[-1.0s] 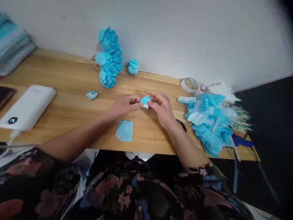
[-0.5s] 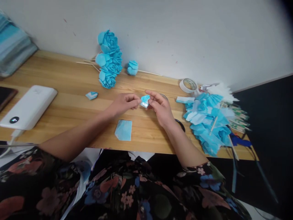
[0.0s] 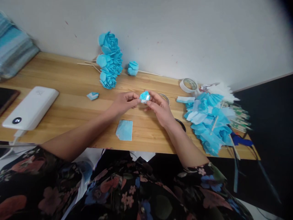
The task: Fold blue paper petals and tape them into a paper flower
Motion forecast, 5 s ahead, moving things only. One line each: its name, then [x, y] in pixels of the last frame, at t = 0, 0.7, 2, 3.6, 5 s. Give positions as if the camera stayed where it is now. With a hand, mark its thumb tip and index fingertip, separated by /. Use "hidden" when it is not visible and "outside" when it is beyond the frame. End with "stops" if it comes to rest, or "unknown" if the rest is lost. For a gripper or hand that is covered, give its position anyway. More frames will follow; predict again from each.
folded blue paper petal: [145, 97] [144, 98] [142, 102] [114, 102] [109, 99]
blue and white paper piece: [125, 130] [125, 130] [125, 130] [125, 130] [145, 104]
left hand: [141, 102]/[137, 103] [144, 105]/[137, 105] [92, 98]/[90, 88] [115, 103]/[118, 100] [143, 104]/[140, 103]
right hand: [145, 102]/[143, 92] [143, 103]/[141, 94] [146, 103]/[143, 95] [136, 133]/[130, 126] [147, 95]/[148, 101]

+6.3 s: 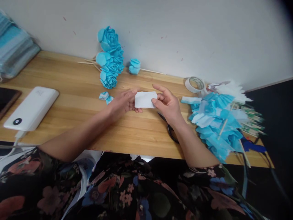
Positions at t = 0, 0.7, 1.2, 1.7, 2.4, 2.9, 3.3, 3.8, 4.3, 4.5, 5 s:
blue and white paper piece: [146, 100] [139, 98] [140, 99] [141, 99] [142, 100] [143, 101] [141, 97] [135, 94] [141, 112] [140, 106] [139, 119]
thin white tape roll: [164, 101] [164, 101] [164, 101] [164, 101] [164, 101] [164, 101] [164, 101] [164, 101] [163, 100] [156, 93] [151, 97]
left hand: [140, 88]/[144, 94] [138, 97]/[137, 90] [139, 98]/[139, 91] [141, 97]/[140, 89] [142, 103]/[142, 90] [141, 100]/[138, 81] [145, 100]/[138, 107] [139, 91]/[136, 99] [145, 110]/[139, 113] [145, 106]/[142, 108] [139, 98]/[139, 89]
right hand: [150, 100]/[150, 86] [151, 102]/[145, 96] [148, 102]/[147, 103] [149, 100]/[150, 102] [147, 102]/[148, 93] [147, 104]/[144, 99] [144, 105]/[146, 103] [164, 93]/[162, 89] [168, 107]/[168, 109] [162, 102]/[161, 102] [157, 102]/[155, 102]

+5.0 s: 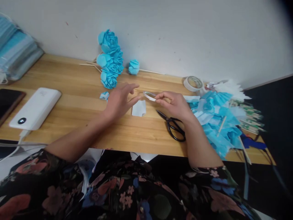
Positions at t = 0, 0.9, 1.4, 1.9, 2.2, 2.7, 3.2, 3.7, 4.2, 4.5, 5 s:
thin white tape roll: [151, 96] [148, 91] [152, 96] [156, 98] [159, 101] [160, 102] [159, 98] [154, 97] [157, 100] [158, 101] [154, 96]
black scissors: [173, 125] [170, 123] [175, 128] [171, 128] [170, 124] [172, 126] [168, 141] [172, 131] [172, 129] [171, 129] [168, 147]
left hand: [139, 97]/[139, 89] [146, 90]/[145, 96] [149, 96]/[150, 102] [152, 102]/[151, 108] [154, 109]/[154, 112] [155, 110]/[155, 113] [152, 104]/[146, 112] [149, 100]/[146, 111] [153, 105]/[147, 114] [153, 106]/[148, 115] [149, 101]/[143, 109]
right hand: [157, 101]/[154, 101] [175, 127]/[172, 120] [170, 140]/[166, 117] [174, 128]/[151, 123] [173, 122]/[150, 121] [171, 123]/[152, 123] [162, 149]/[144, 140] [171, 130]/[152, 129] [169, 127]/[153, 128] [165, 126]/[152, 127] [161, 155]/[147, 139]

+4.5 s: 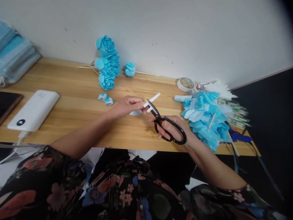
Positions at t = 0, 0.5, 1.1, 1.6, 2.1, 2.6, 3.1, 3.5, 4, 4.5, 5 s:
blue and white paper piece: [136, 113] [136, 113] [136, 113] [136, 113] [132, 102] [151, 95] [157, 95] [150, 88] [147, 88] [151, 88] [150, 89]
thin white tape roll: [152, 100] [150, 96] [163, 105] stops
black scissors: [165, 124] [162, 140] [180, 136] [167, 129] [166, 128] stops
left hand: [148, 104]/[144, 113] [145, 101]/[139, 108] [166, 108]/[170, 101] [132, 99]/[132, 99] [136, 99]/[135, 100] [143, 90]/[138, 92] [148, 99]/[145, 87] [145, 93]/[143, 93] [144, 93]/[144, 91] [145, 93]/[145, 93] [147, 98]/[144, 90]
right hand: [160, 122]/[148, 125] [157, 148]/[144, 135] [183, 133]/[172, 133] [168, 122]/[167, 123] [129, 124]/[121, 110] [145, 93]/[145, 83] [153, 94]/[151, 83] [160, 93]/[154, 83] [149, 99]/[148, 98] [151, 96]/[152, 97] [150, 96]/[153, 97]

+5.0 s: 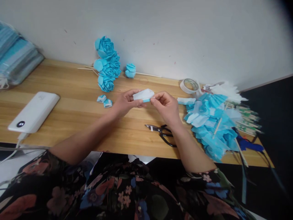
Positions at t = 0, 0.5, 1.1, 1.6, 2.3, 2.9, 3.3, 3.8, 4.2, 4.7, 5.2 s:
blue and white paper piece: [144, 96] [145, 99] [143, 95] [136, 95] [137, 97] [137, 95] [138, 96] [138, 95] [141, 96] [142, 96] [144, 96]
left hand: [146, 102]/[143, 93] [146, 103]/[145, 94] [146, 98]/[146, 99] [141, 94]/[142, 98] [144, 96]/[141, 102] [145, 97]/[141, 101] [143, 98]/[140, 102] [150, 101]/[143, 101] [146, 102]/[146, 101] [143, 104]/[146, 99] [149, 103]/[144, 104]
right hand: [150, 99]/[153, 100] [148, 100]/[151, 87] [147, 103]/[148, 89] [155, 99]/[153, 86] [147, 103]/[142, 103] [147, 103]/[145, 103] [148, 105]/[142, 102] [146, 102]/[147, 103] [147, 102]/[149, 103] [148, 101]/[151, 103] [149, 100]/[150, 94]

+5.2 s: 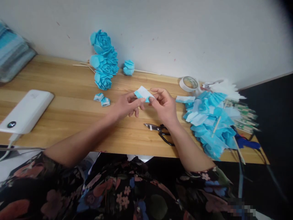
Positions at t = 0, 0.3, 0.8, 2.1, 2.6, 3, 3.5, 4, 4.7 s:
blue and white paper piece: [144, 95] [143, 94] [145, 98] [146, 105] [144, 105] [142, 106] [143, 104] [145, 102] [145, 101]
left hand: [149, 101]/[143, 102] [145, 99]/[138, 103] [143, 101]/[139, 103] [145, 103]/[140, 111] [145, 102]/[140, 109] [145, 100]/[139, 108] [147, 99]/[139, 108] [144, 98]/[138, 108] [147, 98]/[141, 105]
right hand: [148, 98]/[149, 92] [145, 101]/[147, 88] [143, 102]/[146, 86] [149, 100]/[149, 99] [149, 103]/[145, 104] [151, 104]/[146, 105] [146, 98]/[148, 105] [145, 99]/[146, 94] [148, 98]/[150, 90]

